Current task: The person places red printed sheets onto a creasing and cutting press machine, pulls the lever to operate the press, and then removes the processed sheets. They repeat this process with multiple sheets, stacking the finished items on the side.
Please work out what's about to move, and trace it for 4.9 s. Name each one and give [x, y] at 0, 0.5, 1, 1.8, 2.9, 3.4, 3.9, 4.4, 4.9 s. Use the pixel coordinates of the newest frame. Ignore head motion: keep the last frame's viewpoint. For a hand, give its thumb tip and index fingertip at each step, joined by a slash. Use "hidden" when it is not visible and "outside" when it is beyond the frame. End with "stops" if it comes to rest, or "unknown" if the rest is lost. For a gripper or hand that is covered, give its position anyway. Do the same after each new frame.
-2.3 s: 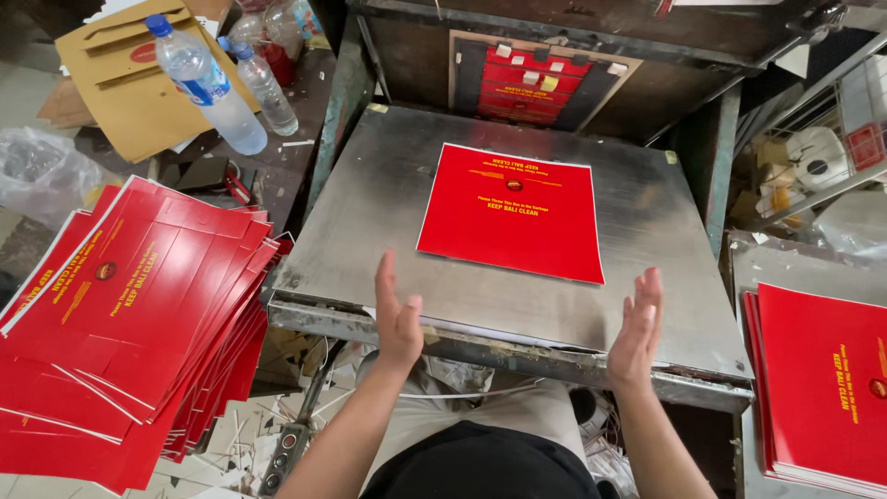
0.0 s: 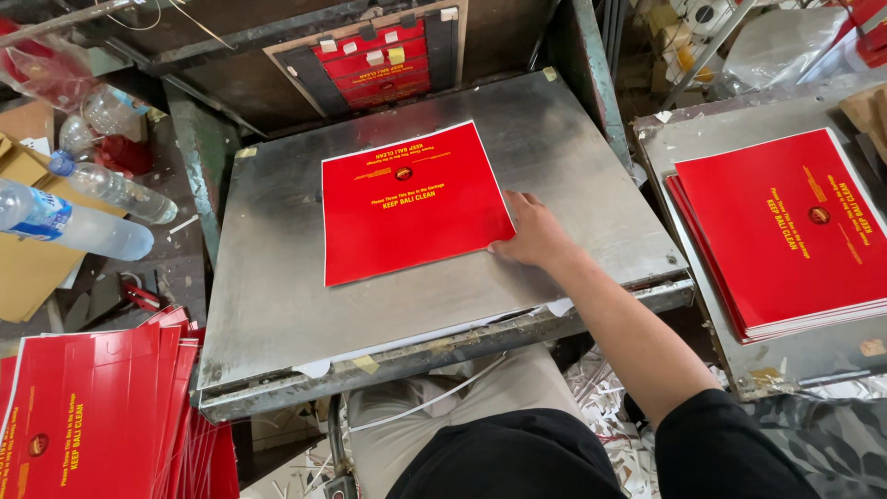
red printed sheet: [412, 201] hidden hidden [417, 202] hidden hidden [54, 486] stops
stack of red printed sheets: [780, 229] [780, 229] [780, 229] [782, 222] [782, 216] [782, 214] [880, 191] [692, 169] [478, 196]
press lever with button box: [340, 482] [355, 445] [385, 373] hidden outside stops
right hand: [495, 255]/[505, 200] [637, 236]/[665, 213] [816, 304]/[837, 332] [777, 295]/[785, 310] [771, 276]/[752, 310] [758, 274]/[731, 294] outside [882, 319]/[859, 231] [593, 265]/[570, 249]

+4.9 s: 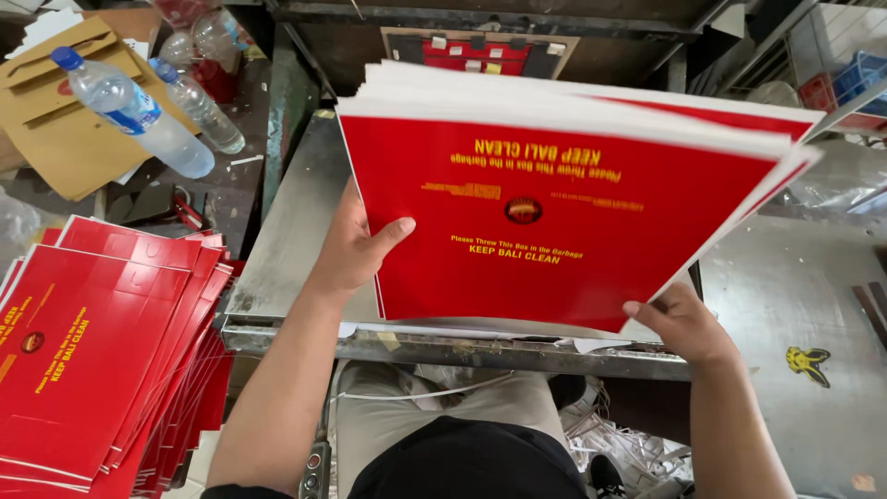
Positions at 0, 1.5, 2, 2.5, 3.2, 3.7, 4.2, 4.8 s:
stack of red printed sheets: [534, 215] [535, 287] [505, 372] [519, 417] [506, 238] [520, 264] [557, 467] [570, 479]
left hand: [408, 223]/[399, 167] [354, 299]/[381, 249] [373, 371]/[409, 387] [277, 486]/[344, 436] [342, 207]/[346, 243] [346, 284]/[367, 315] outside/[425, 442] [381, 464]/[393, 449]
right hand: [629, 310]/[609, 289] [744, 272]/[707, 244] [651, 382]/[614, 389] [792, 486]/[706, 436] [704, 215]/[642, 180] [708, 268]/[671, 230] [561, 369]/[530, 360] [603, 404]/[605, 403]

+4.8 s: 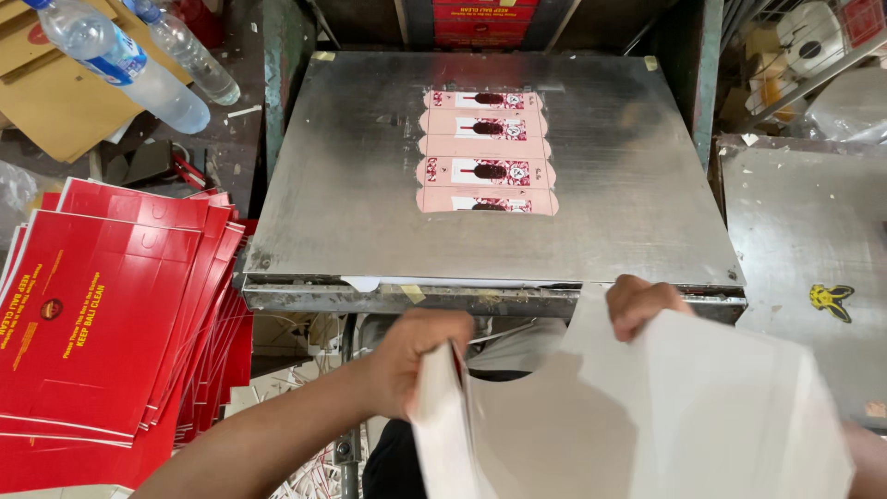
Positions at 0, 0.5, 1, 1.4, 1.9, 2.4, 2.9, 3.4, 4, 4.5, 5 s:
stack of red printed sheets: [610, 416] [522, 183] [575, 379] [605, 413] [534, 172] [533, 171] [504, 234] [531, 152] [510, 220] [489, 251] [490, 251]
left hand: [420, 410]/[426, 394] [349, 193]/[378, 178] [376, 303]/[420, 301] [449, 400]/[456, 378] [353, 177]/[369, 196] [443, 212]/[414, 211] [435, 233]/[413, 250] [407, 205]/[389, 176] [422, 217]/[399, 224] [396, 325]/[373, 322] [433, 328]/[428, 314]
right hand: [634, 344]/[635, 342] [741, 180]/[645, 162] [676, 279]/[641, 292] [599, 344]/[603, 342] [762, 159]/[698, 127] [636, 184]/[639, 172] [657, 166]/[603, 185] [726, 123]/[707, 86] [632, 163]/[635, 158] [603, 221]/[599, 219] [633, 194]/[613, 222]

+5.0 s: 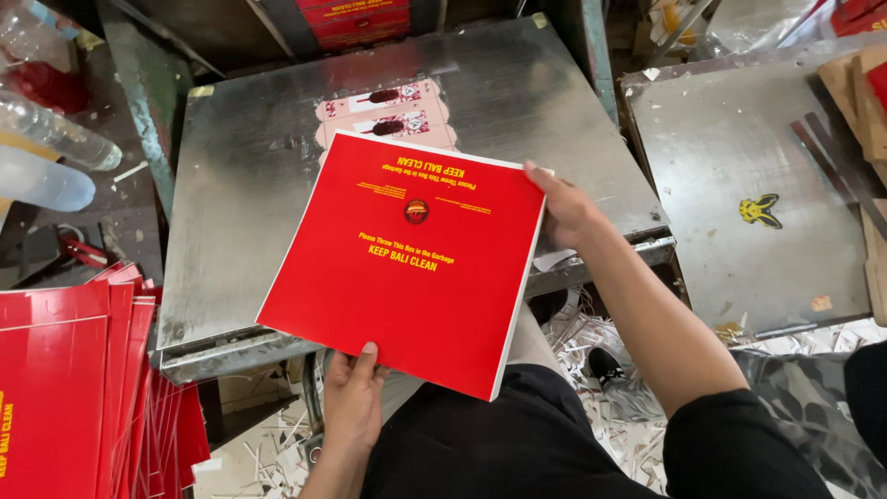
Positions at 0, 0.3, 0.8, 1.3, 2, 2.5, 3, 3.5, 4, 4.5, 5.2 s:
stack of red printed sheets: [409, 256] [395, 263] [382, 262] [531, 177] [764, 179] [740, 181] [738, 180] [747, 179] [750, 177] [745, 178] [714, 188]
left hand: [372, 349]/[367, 335] [350, 350]/[346, 339] [320, 346]/[314, 336] [460, 247]/[449, 231] [689, 190]/[663, 184] [716, 206]/[689, 156] [497, 275]/[465, 229] [477, 307]/[444, 263] [442, 347]/[409, 305] [419, 366]/[387, 326] [422, 380]/[395, 339]
right hand: [532, 165]/[524, 196] [511, 175]/[531, 199] [496, 194]/[509, 188] [698, 164]/[685, 175] [850, 228]/[862, 247] [823, 232]/[867, 256] [823, 213]/[838, 246] [654, 269]/[676, 277] [667, 271]/[681, 268] [676, 267]/[683, 270] [749, 244]/[744, 243]

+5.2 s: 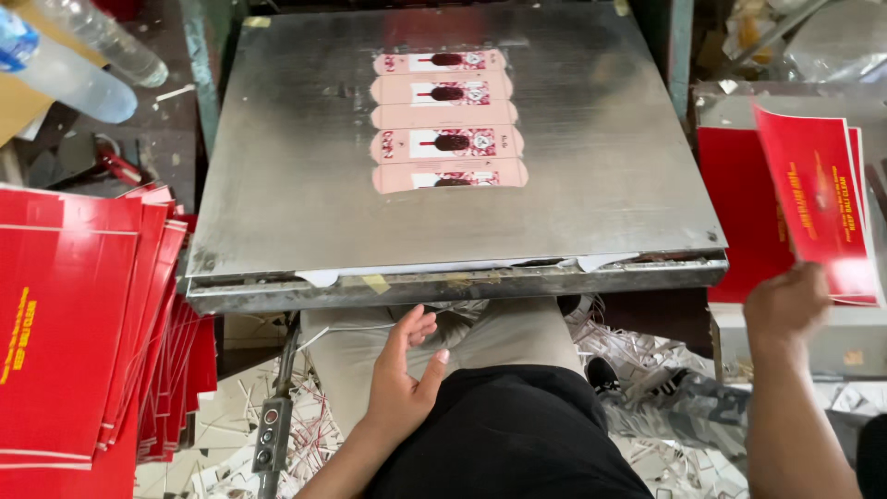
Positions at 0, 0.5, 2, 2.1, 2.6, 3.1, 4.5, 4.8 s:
stack of red printed sheets: [755, 229] [755, 229] [755, 229] [755, 229] [755, 229] [782, 212] stops
red printed sheet: [815, 201] [470, 132] [439, 121] [439, 124] hidden hidden [439, 119] [441, 121]
press lever with button box: [272, 432] [272, 432] [292, 433] [289, 433] [291, 404] [292, 369] hidden hidden
left hand: [442, 362]/[422, 316] [417, 374]/[400, 336] [290, 463]/[288, 461] [286, 456]/[287, 460] unknown
right hand: [792, 285]/[786, 283] [574, 209]/[561, 188] [489, 210]/[501, 155] [489, 211]/[501, 154] [495, 152]/[509, 92] [703, 267]/[722, 277] [733, 273]/[747, 275] [737, 272]/[763, 266]

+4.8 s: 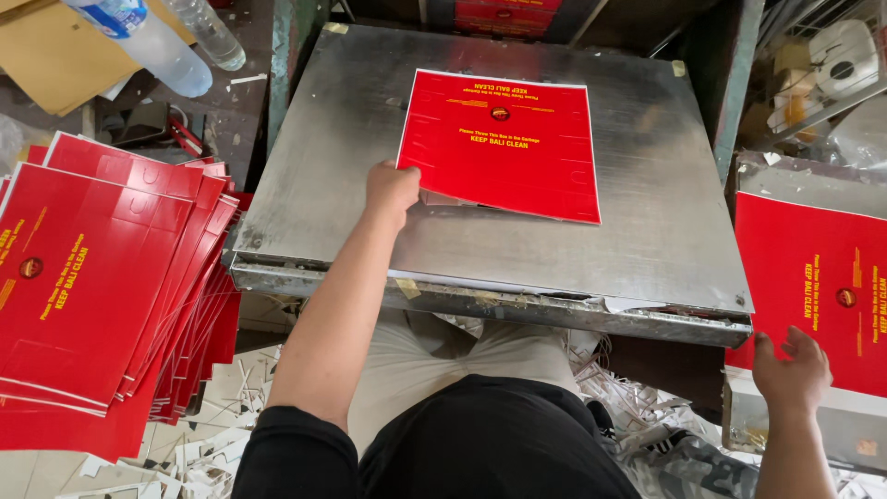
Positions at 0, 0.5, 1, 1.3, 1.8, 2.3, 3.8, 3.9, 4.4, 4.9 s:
stack of red printed sheets: [815, 288] [815, 288] [815, 288] [807, 304] [802, 295] [819, 298] [806, 308] [810, 300] [826, 297] [827, 304]
red printed sheet: [499, 146] [91, 170] [236, 204] hidden hidden hidden hidden hidden hidden hidden
left hand: [412, 186]/[406, 187] [110, 348]/[68, 344] unknown
right hand: [762, 340]/[790, 338] [776, 334]/[800, 332] [852, 307]/[883, 314] outside [870, 339]/outside [867, 341]/outside outside [886, 336]/outside [720, 351]/[748, 357] [729, 352]/[748, 361]

